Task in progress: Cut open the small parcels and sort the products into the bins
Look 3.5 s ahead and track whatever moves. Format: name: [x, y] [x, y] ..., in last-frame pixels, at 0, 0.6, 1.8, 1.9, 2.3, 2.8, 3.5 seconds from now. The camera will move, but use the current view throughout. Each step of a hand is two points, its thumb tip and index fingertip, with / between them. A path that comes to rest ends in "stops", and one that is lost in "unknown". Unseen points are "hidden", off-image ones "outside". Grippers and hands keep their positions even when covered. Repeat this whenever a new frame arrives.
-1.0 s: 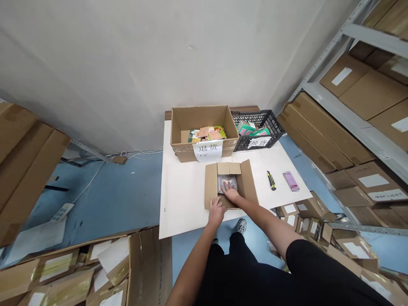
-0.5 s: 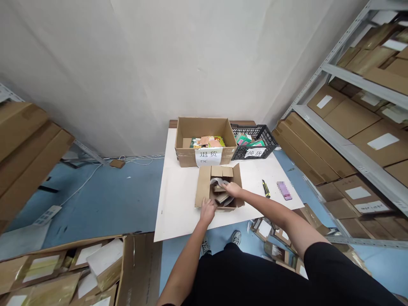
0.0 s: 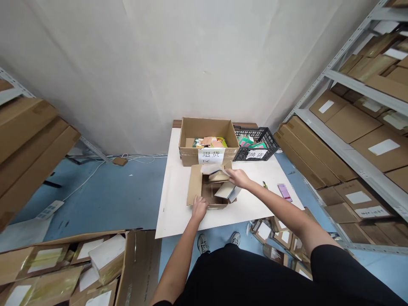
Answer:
open cardboard box: [211, 188] [187, 189] [185, 192] stops
blue illustrated book: [219, 176] [230, 190] [228, 192] [228, 192] [234, 188] [248, 165] [251, 155]
translucent protective wrap: [221, 180] [235, 191] [249, 188] [249, 188] [257, 190] stops
left hand: [207, 206]/[209, 208] [186, 211]/[187, 214] unknown
right hand: [231, 178]/[226, 171] [232, 211]/[233, 197] [240, 205]/[235, 192] [241, 204]/[236, 192] [245, 188]/[243, 181] [270, 170]/[265, 163] [281, 162]/[273, 153]

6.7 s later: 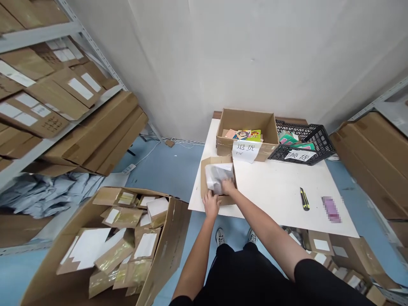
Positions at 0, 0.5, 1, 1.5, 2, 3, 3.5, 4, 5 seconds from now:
open cardboard box: [217, 179] [246, 184] [360, 229] outside hidden hidden hidden hidden hidden
translucent protective wrap: [217, 177] [248, 183] [395, 240] outside hidden hidden hidden hidden hidden
small taped parcel with white label: hidden hidden hidden hidden hidden [138, 271] [146, 249] [134, 268] [221, 201]
left hand: [219, 202]/[218, 197] [235, 203]/[237, 203] [348, 244]/[349, 244] outside [348, 247]/[360, 241] [157, 275]/[148, 262] [151, 259]/[145, 250] [139, 285]/[131, 274] [213, 216]/[216, 196]
right hand: [222, 189]/[220, 183] [256, 210]/[255, 207] [369, 276]/[368, 274] outside [378, 264]/[382, 252] [149, 266]/[133, 257] [161, 244]/[146, 236] unknown

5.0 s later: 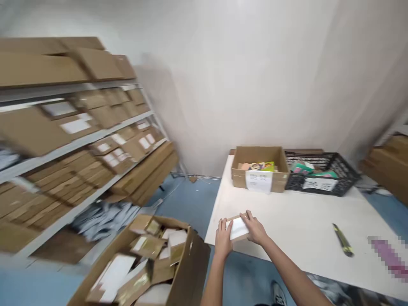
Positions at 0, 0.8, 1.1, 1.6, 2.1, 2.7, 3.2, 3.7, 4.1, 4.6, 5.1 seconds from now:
small taped parcel with white label: [237, 228] [279, 216] [279, 214] [285, 208] [287, 210] [292, 217] [290, 216] [291, 215] [292, 216] [293, 216] [291, 219]
black and yellow utility knife: [343, 240] [343, 240] [343, 240] [343, 240] [341, 232] [316, 224] [292, 214] [293, 217] [302, 228] [315, 232] [309, 217]
left hand: [229, 243]/[232, 222] [308, 207]/[315, 185] unknown
right hand: [253, 236]/[241, 215] [292, 229]/[288, 209] [286, 228]/[291, 211] [285, 218]/[300, 214] [343, 231]/[349, 227] [321, 225]/[320, 217] [296, 216]/[291, 207] [295, 225]/[293, 211] [306, 235]/[300, 224] [319, 235]/[314, 223] [305, 219]/[314, 211]

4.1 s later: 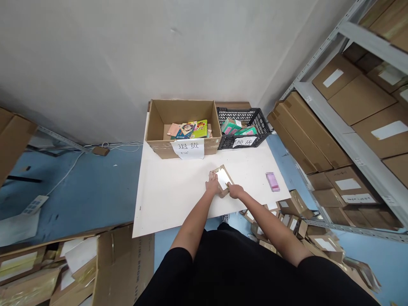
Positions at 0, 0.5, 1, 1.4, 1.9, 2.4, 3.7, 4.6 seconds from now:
black and yellow utility knife: [229, 185] [237, 186] [234, 173] [240, 183] [238, 185] [238, 184] [234, 171] [239, 172]
left hand: [223, 195]/[218, 173] [222, 195]/[219, 176] [228, 192]/[216, 183] [226, 192]/[225, 181] [228, 192]/[226, 181] [227, 191]/[227, 181] [219, 189]/[216, 182] [224, 191]/[222, 183]
right hand: [231, 195]/[227, 186] [240, 192]/[237, 183] [231, 179]/[237, 170] [243, 184]/[241, 177] [242, 187]/[239, 180] [241, 188]/[238, 181] [227, 175]/[236, 168] [239, 174]/[241, 168]

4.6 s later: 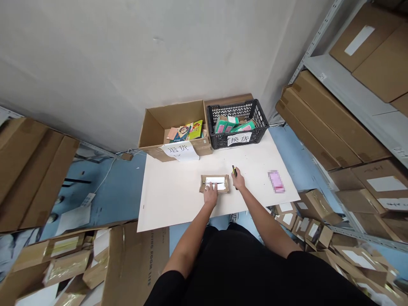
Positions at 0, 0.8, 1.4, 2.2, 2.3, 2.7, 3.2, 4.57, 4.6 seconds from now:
small taped parcel with white label: [215, 184] [215, 184] [215, 184] [216, 185] [212, 183] [199, 182] [175, 186] [194, 183] [196, 182]
black and yellow utility knife: [235, 173] [230, 184] [234, 193] [230, 181] [229, 179] [210, 188] [190, 187] [203, 189] [204, 189]
left hand: [218, 192]/[216, 184] [219, 192]/[217, 184] [219, 193]/[216, 184] [217, 198]/[213, 188] [210, 195]/[206, 186] [195, 195]/[194, 185] [168, 195]/[171, 182] [191, 191]/[192, 181] [194, 191]/[194, 181]
right hand: [231, 175]/[236, 168] [228, 190]/[227, 181] [235, 196]/[232, 189] unknown

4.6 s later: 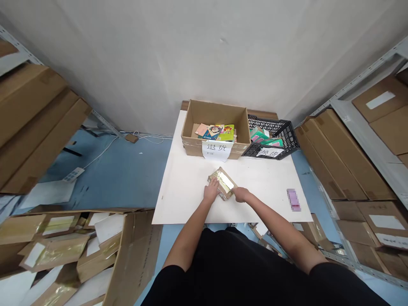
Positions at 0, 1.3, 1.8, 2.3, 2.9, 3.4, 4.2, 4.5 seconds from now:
small taped parcel with white label: [223, 183] [255, 186] [255, 187] [253, 187] [254, 189] [254, 192] stops
black and yellow utility knife: [233, 191] [276, 192] [277, 201] [271, 187] [268, 195] [270, 196] [272, 198] [278, 195]
left hand: [220, 191]/[220, 181] [258, 196]/[253, 186] [258, 196]/[252, 187] [251, 190]/[245, 183] [249, 203]/[256, 190] [257, 200]/[256, 191] [256, 200]/[256, 191] [258, 195]/[256, 184]
right hand: [234, 198]/[230, 192] [275, 196]/[272, 189] [278, 203]/[274, 196] [262, 183]/[268, 183] [261, 197]/[268, 193] unknown

